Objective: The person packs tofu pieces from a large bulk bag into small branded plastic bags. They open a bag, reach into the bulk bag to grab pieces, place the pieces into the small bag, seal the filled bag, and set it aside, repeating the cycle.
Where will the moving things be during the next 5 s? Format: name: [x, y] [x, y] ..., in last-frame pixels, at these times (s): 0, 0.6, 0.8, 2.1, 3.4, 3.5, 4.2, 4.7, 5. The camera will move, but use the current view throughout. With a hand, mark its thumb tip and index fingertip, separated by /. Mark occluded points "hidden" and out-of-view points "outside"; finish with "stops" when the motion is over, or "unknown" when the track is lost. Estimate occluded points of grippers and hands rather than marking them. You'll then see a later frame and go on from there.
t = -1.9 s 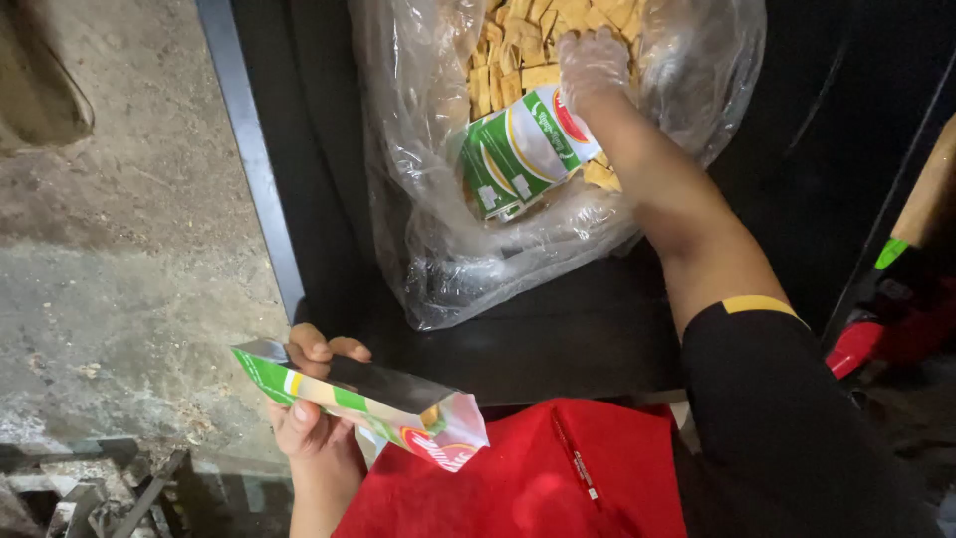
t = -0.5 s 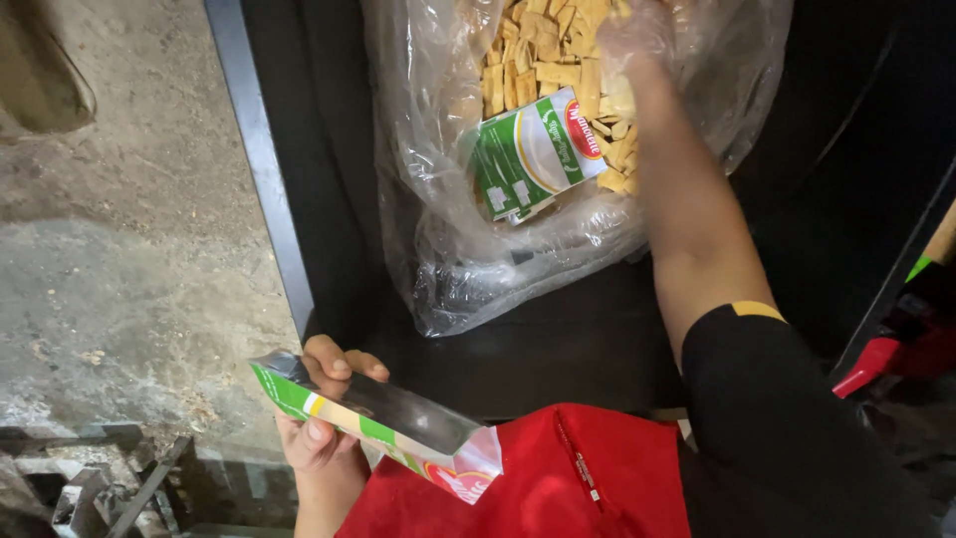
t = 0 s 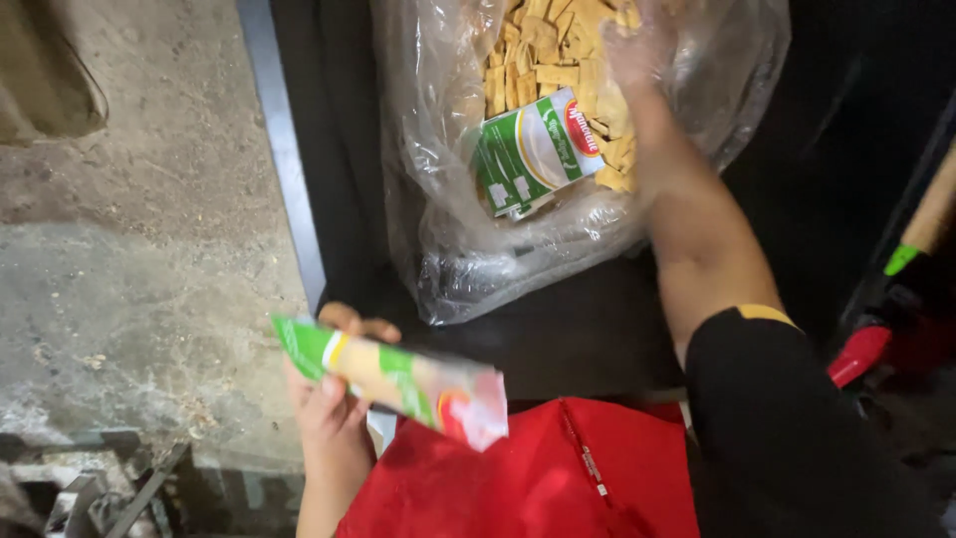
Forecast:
green and clear branded pouch: [391, 381] [450, 247] [485, 267] [484, 264] [475, 262] [474, 263] [470, 271] [488, 287] [505, 295]
handful of yellow tofu pieces: [624, 21] [718, 252] [683, 282] [631, 266] [649, 253] [647, 264] [636, 310] [603, 313] [603, 279]
left hand: [331, 382]/[338, 330] [381, 268]/[372, 229] [405, 281]/[403, 240] [430, 275]/[412, 219] [399, 279]/[396, 224] [396, 280]/[395, 225] [434, 300]/[393, 230] [458, 318]/[408, 240] [478, 326]/[420, 243]
right hand: [607, 19]/outside [722, 274]/[770, 238] [641, 296]/[671, 264] [609, 298]/[652, 199] [584, 276]/[602, 238] [581, 286]/[596, 249] [605, 344]/[608, 274] [594, 339]/[590, 303] [632, 302]/[617, 266]

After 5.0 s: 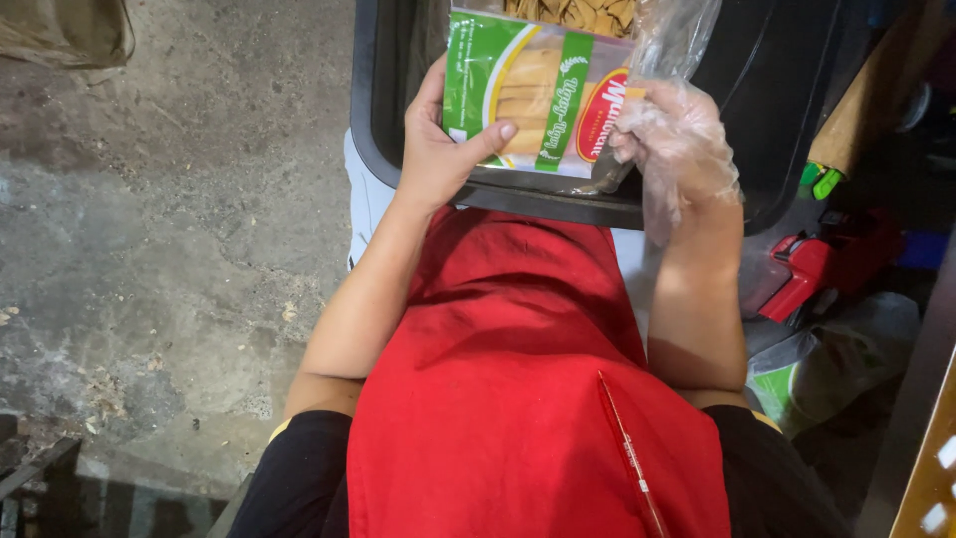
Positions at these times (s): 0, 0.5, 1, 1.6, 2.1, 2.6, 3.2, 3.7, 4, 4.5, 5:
green and clear branded pouch: [538, 99] [536, 95] [539, 105] [538, 101] [537, 101] [509, 92] outside hidden hidden hidden hidden
left hand: [512, 127]/[479, 48] [517, 133]/[482, 49] [517, 139]/[483, 49] [516, 133]/[475, 41] [499, 113]/[471, 46] [472, 123]/[445, 67] [419, 96]/[441, 86] [461, 99]/[471, 99] [505, 134]/[508, 157] [524, 170]/[512, 112] [530, 163]/[530, 120]
right hand: [632, 113]/[619, 94] [584, 130]/[583, 121] [600, 132]/[590, 109] [581, 130]/[584, 105] [617, 114]/[606, 86] [582, 107]/[579, 74] outside unknown

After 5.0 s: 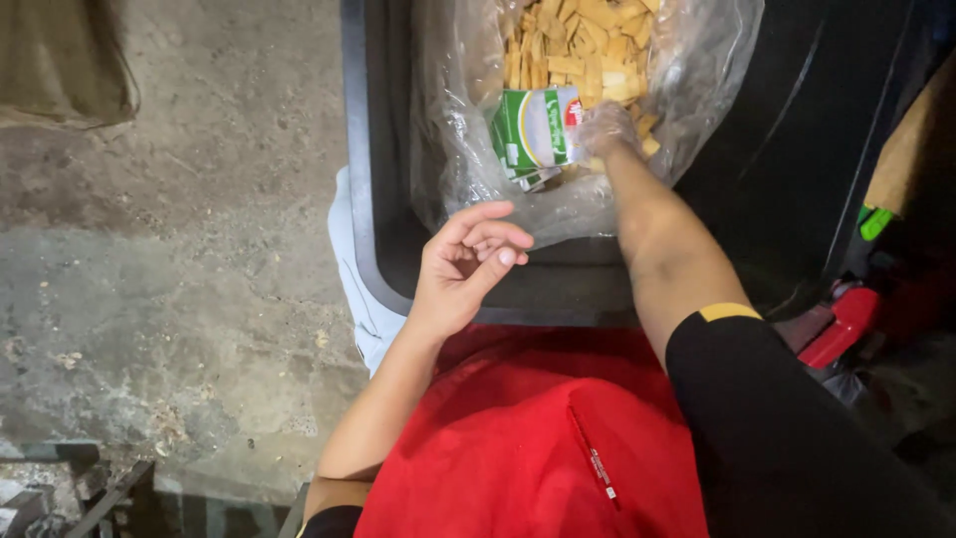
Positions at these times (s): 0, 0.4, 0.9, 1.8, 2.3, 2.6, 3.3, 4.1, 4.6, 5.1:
green and clear branded pouch: [541, 127] [541, 155] [507, 352] [495, 380] [516, 413] [563, 390] [547, 422] [587, 338] [555, 445] [493, 297]
left hand: [510, 253]/[507, 205] [526, 212]/[527, 183] [523, 202]/[513, 200] [534, 243]/[538, 226] [540, 259]/[553, 251] [517, 240]/[531, 231] [557, 263]/[577, 240] [585, 354]/[623, 341] [509, 200]/[502, 210] [416, 294]/[417, 168]
right hand: [585, 120]/[594, 119] [586, 99]/[602, 96] [538, 239]/[548, 225] [543, 243]/[547, 206] [561, 241]/[578, 240] [579, 214]/[602, 231] [571, 258]/[561, 226] [554, 223]/[552, 183] [522, 305]/[502, 282] [497, 316]/[476, 267]

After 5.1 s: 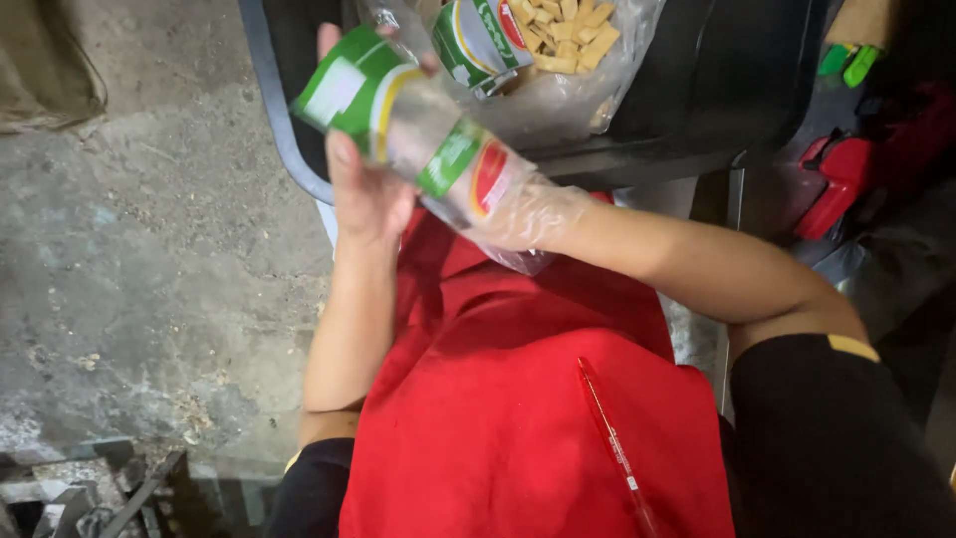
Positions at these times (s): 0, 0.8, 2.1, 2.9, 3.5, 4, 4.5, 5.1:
green and clear branded pouch: [411, 131] [388, 174] [380, 147] [387, 184] [384, 114] [428, 118] [410, 119] [434, 126]
handful of yellow tofu pieces: hidden hidden hidden outside [554, 119] [553, 117] [558, 119] [570, 128]
left hand: [334, 145]/[330, 35] [332, 172]/[314, 121] [332, 141]/[325, 115] [328, 183]/[308, 125] [302, 136]/[305, 106] [339, 129]/[349, 120] [313, 132]/[331, 108] [322, 139]/[344, 111]
right hand: [453, 216]/[421, 162] [554, 18]/outside outside [534, 14]/outside [540, 154]/[560, 95] [513, 157]/[528, 103] [544, 152]/[552, 88] [526, 143]/[538, 122]

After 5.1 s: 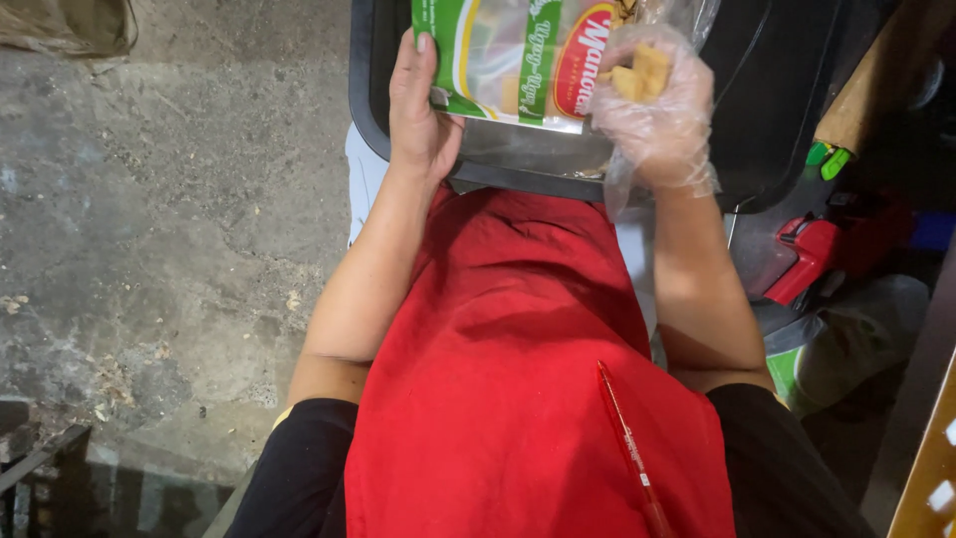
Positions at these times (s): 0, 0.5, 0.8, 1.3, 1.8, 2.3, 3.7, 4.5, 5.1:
green and clear branded pouch: [515, 57] [502, 57] [501, 60] [513, 67] [512, 66] [516, 70] [520, 70] [516, 78] [518, 81]
handful of yellow tofu pieces: [638, 72] [663, 74] [647, 69] [641, 80] [626, 34] [513, 65] [513, 70] [512, 76] [512, 81]
left hand: [417, 39]/[440, 24] [413, 37]/[439, 23] [411, 38]/[437, 25] [424, 43]/[449, 26] [417, 43]/[443, 31] [425, 47]/[444, 28] [472, 70]/[453, 33] [481, 81]/[457, 36] [462, 72]/[455, 31]
right hand: [595, 83]/[613, 61] [672, 39]/[645, 25] [669, 43]/[679, 21] [667, 41]/[635, 31] [689, 35]/[704, 26] [610, 65]/[639, 61] [629, 44]/[640, 42] [594, 83]/[591, 60] [571, 111]/[571, 82]

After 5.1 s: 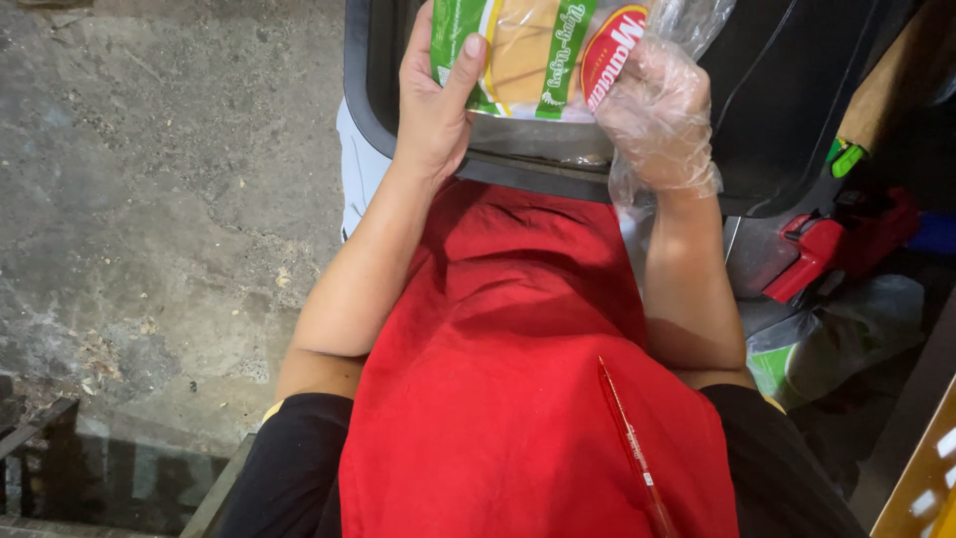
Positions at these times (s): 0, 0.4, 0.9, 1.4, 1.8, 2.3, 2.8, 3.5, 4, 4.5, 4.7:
green and clear branded pouch: [538, 54] [546, 58] [555, 61] [553, 69] [568, 71] [570, 74] [567, 75] [576, 80] [569, 84] [489, 44] [395, 5]
handful of yellow tofu pieces: [530, 54] [537, 58] [543, 67] [538, 77] [562, 71] [566, 75] [562, 75] [567, 85] [552, 97] [482, 52] [407, 12]
left hand: [477, 42]/outside [486, 46]/outside [502, 58]/outside [511, 65]/[493, 7] [537, 106]/[509, 8] [544, 113]/[509, 17] [544, 107]/[512, 17] [538, 109]/[519, 36] [514, 69]/[507, 33] [444, 35]/outside [323, 1]/outside
right hand: [593, 90]/[595, 58] [595, 98]/[597, 82] [588, 87]/[603, 33] [579, 94]/[580, 59] [609, 65]/[606, 30] [601, 76]/[602, 55] [633, 61]/[621, 29] [638, 80]/[632, 59] [619, 91]/[625, 72] [674, 35]/[673, 8] unknown

